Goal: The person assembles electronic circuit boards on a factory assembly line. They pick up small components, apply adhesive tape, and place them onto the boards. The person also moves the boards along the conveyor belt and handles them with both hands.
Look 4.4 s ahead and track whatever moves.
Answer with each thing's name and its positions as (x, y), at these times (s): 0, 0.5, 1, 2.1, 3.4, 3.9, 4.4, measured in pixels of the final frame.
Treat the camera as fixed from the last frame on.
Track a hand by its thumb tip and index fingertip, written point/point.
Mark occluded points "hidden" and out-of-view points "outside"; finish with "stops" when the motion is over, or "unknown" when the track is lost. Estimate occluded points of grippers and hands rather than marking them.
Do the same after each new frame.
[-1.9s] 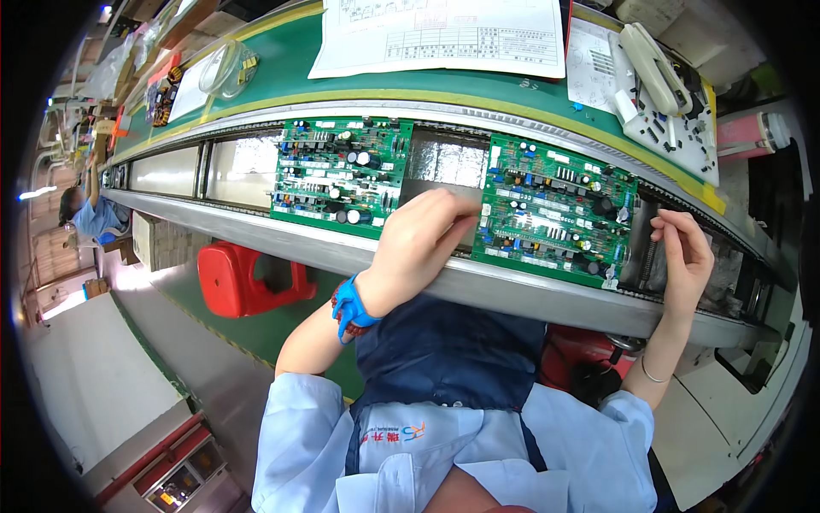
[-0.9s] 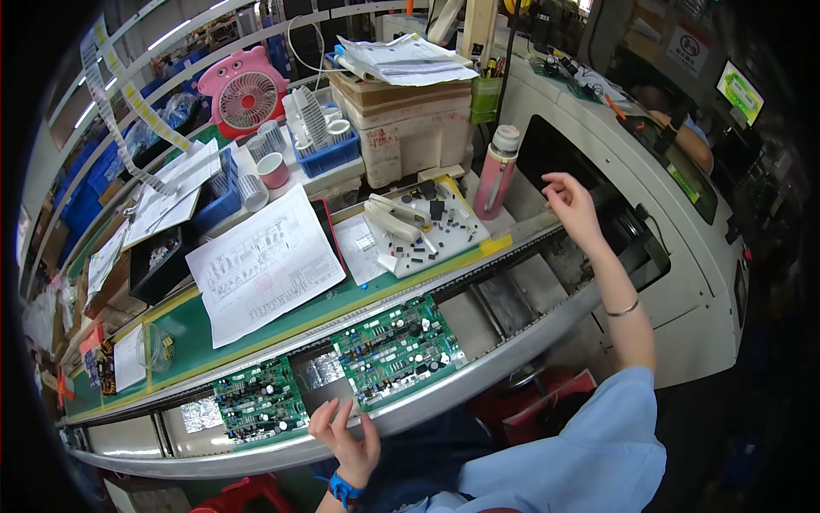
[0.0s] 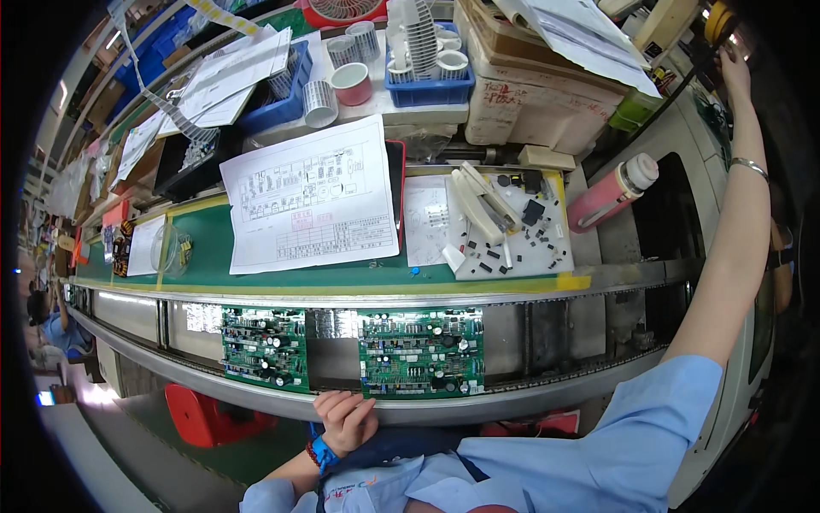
yellow tape roll: hidden hidden (740, 72) (309, 445) (337, 414) (344, 417) (367, 420)
left hand: (368, 408)/(373, 402) (359, 395)/(369, 393) (368, 399)/(375, 396) (295, 417)/(271, 413) (342, 411)/(322, 404) (353, 412)/(333, 402) (341, 396)/(330, 398)
right hand: (716, 43)/(721, 38) (729, 43)/(735, 45) (704, 107)/(712, 89) (340, 423)/(356, 418) (378, 422)/(368, 411) (393, 415)/(380, 406) (413, 427)/(402, 413)

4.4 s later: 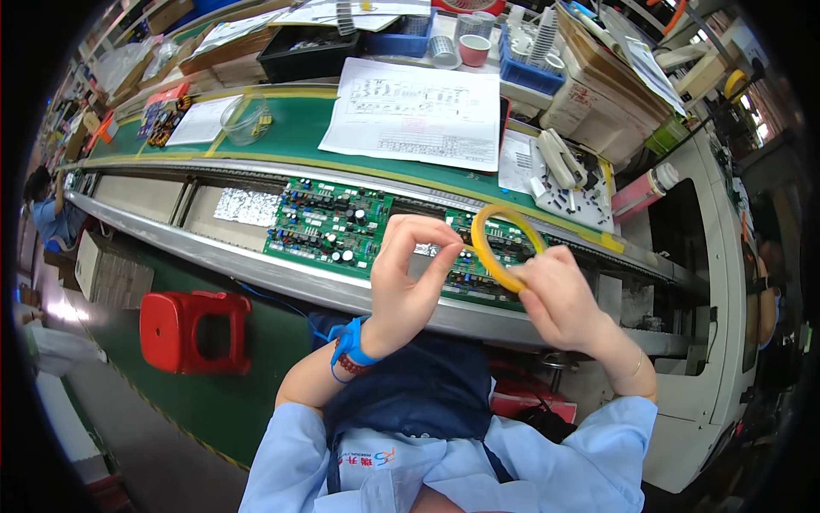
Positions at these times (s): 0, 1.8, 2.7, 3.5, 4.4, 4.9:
strip of yellow tape: (466, 246) hidden (521, 286) (518, 332) (526, 346) (508, 354)
left hand: (456, 248)/(448, 244) (437, 218)/(443, 212) (496, 291)/(497, 286) (493, 332)/(496, 330) (505, 362)/(501, 356) (507, 357)/(502, 350)
right hand: (515, 295)/(511, 275) (741, 118)/(745, 108) (538, 294)/(533, 286) (537, 338)/(538, 338) (542, 318)/(546, 310) (540, 314)/(547, 309)

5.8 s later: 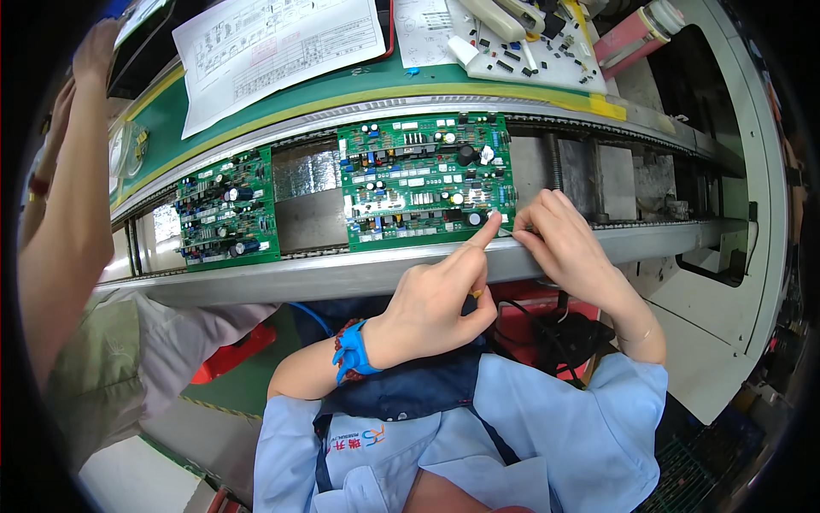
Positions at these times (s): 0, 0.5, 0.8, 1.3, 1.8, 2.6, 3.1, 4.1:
strip of yellow tape: (474, 294) (479, 293) (475, 260) (454, 258) (446, 260) (448, 269) (428, 207) (437, 210)
small white component: (506, 231) (537, 229) (544, 227) (465, 271) (443, 262) (438, 271) (432, 211) (442, 211)
left hand: (481, 296)/(471, 286) (484, 292)/(471, 288) (456, 279)/(440, 278) (415, 259)/(407, 260) (407, 266)/(399, 264) (412, 277)/(401, 274) (374, 251)/(354, 230) (425, 260)/(430, 250)
right hand: (522, 238)/(529, 228) (553, 226)/(556, 221) (552, 229)/(558, 223) (490, 264)/(496, 252) (466, 264)/(476, 248) (484, 274)/(491, 263) (472, 215)/(477, 207) (473, 210)/(485, 205)

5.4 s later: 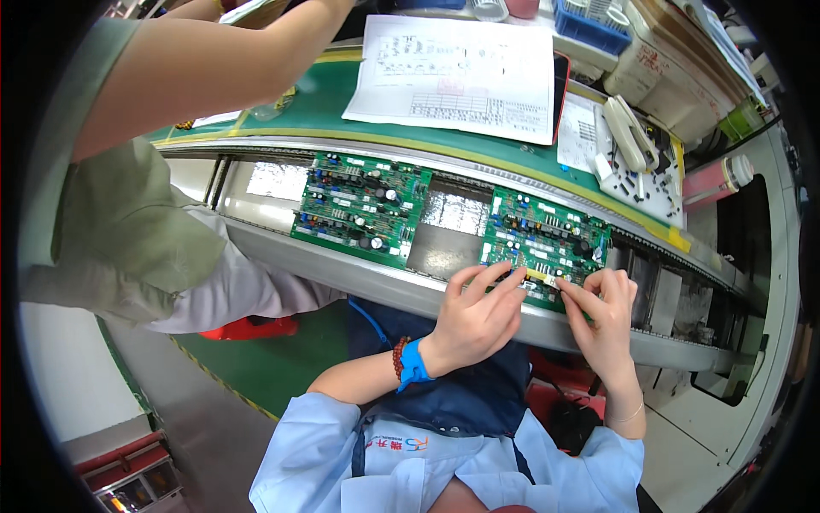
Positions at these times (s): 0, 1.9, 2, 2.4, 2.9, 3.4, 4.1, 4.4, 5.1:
green circuit board: (545, 250) (589, 266) (591, 266) (596, 269) (608, 271) (614, 274) (631, 284) (643, 282) (662, 293)
strip of yellow tape: (541, 276) hidden hidden hidden hidden hidden hidden (647, 299) (647, 299)
left hand: (510, 305)/(523, 291) (650, 456)/(634, 442) (650, 456)/(634, 441) (651, 445)/(631, 432) (636, 476)/(639, 457) (634, 482)/(625, 462) (620, 496)/(609, 476) (601, 496)/(595, 479) (594, 503)/(592, 488)
right hand: (568, 300)/(564, 283) (514, 252)/(518, 248) (515, 253)/(519, 248) (525, 256)/(532, 254) (535, 257)/(541, 254) (544, 256)/(548, 253) (572, 263)/(578, 259) (576, 264)/(581, 258) (602, 272)/(611, 269)

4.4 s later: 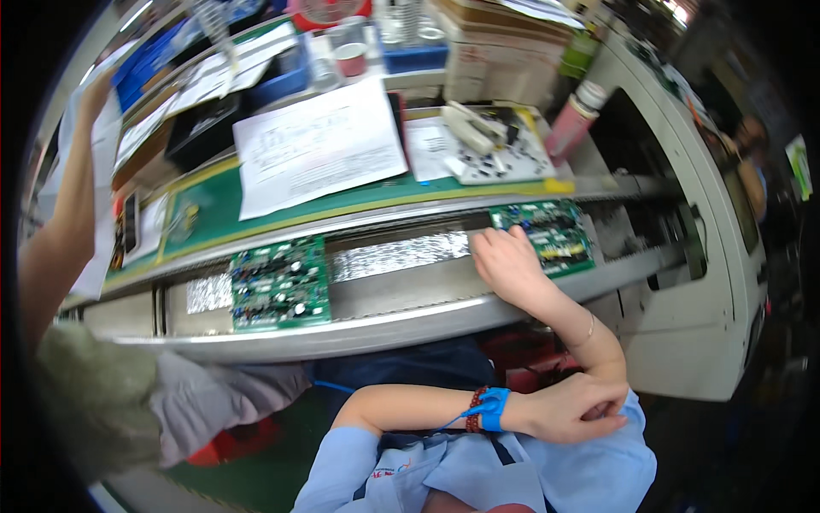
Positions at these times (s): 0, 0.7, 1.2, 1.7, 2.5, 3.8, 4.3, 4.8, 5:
green circuit board: (545, 239) (570, 238) (592, 231) (615, 226) (617, 227) stops
left hand: (615, 425)/(599, 415) (614, 434)/(602, 423) (629, 425)/(618, 418) (619, 393)/(608, 385) (578, 363)/(570, 356) (543, 333)/(538, 321) stops
right hand: (480, 256)/(482, 250) (509, 251)/(516, 244) (539, 244)/(547, 236) (570, 238)/(578, 231) (572, 242)/(581, 231) (577, 247)/(587, 236) stops

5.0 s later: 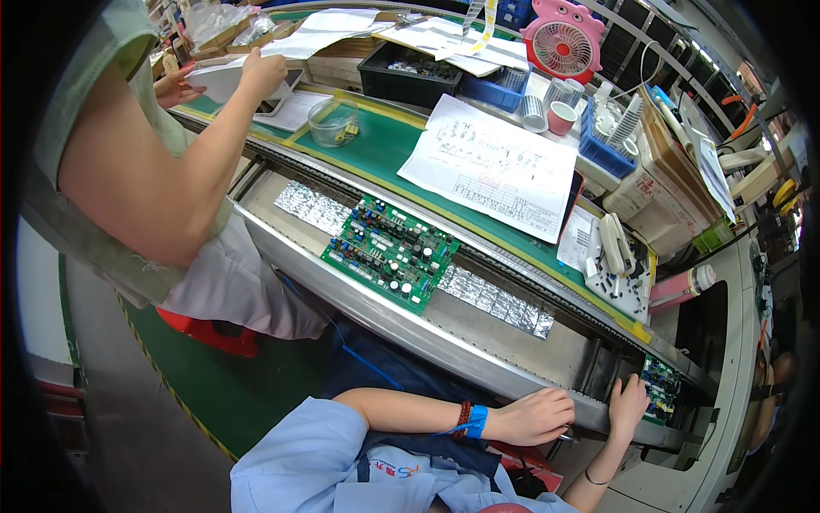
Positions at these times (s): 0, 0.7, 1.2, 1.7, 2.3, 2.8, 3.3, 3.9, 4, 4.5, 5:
green circuit board: (659, 391) (658, 391) (659, 391) (660, 390) (660, 390) (657, 393) (674, 389) (681, 394) (685, 396) (702, 402) (727, 393)
left hand: (562, 431)/(565, 422) (562, 431)/(565, 422) (561, 431)/(564, 422) (561, 431)/(564, 422) (561, 432)/(565, 422) (558, 433)/(562, 424) (553, 427)/(562, 421) (549, 427)/(559, 420) (549, 428)/(560, 421) (550, 428)/(560, 421) (565, 481)/(601, 498)
right hand: (620, 383)/(631, 380) (620, 383)/(630, 381) (621, 382)/(631, 380) (621, 382)/(631, 380) (621, 381)/(631, 379) (619, 383)/(629, 381) (614, 382)/(624, 384) (638, 392)/(649, 390) (643, 395)/(656, 393) (663, 378)/(670, 375) (525, 311)/(528, 288)

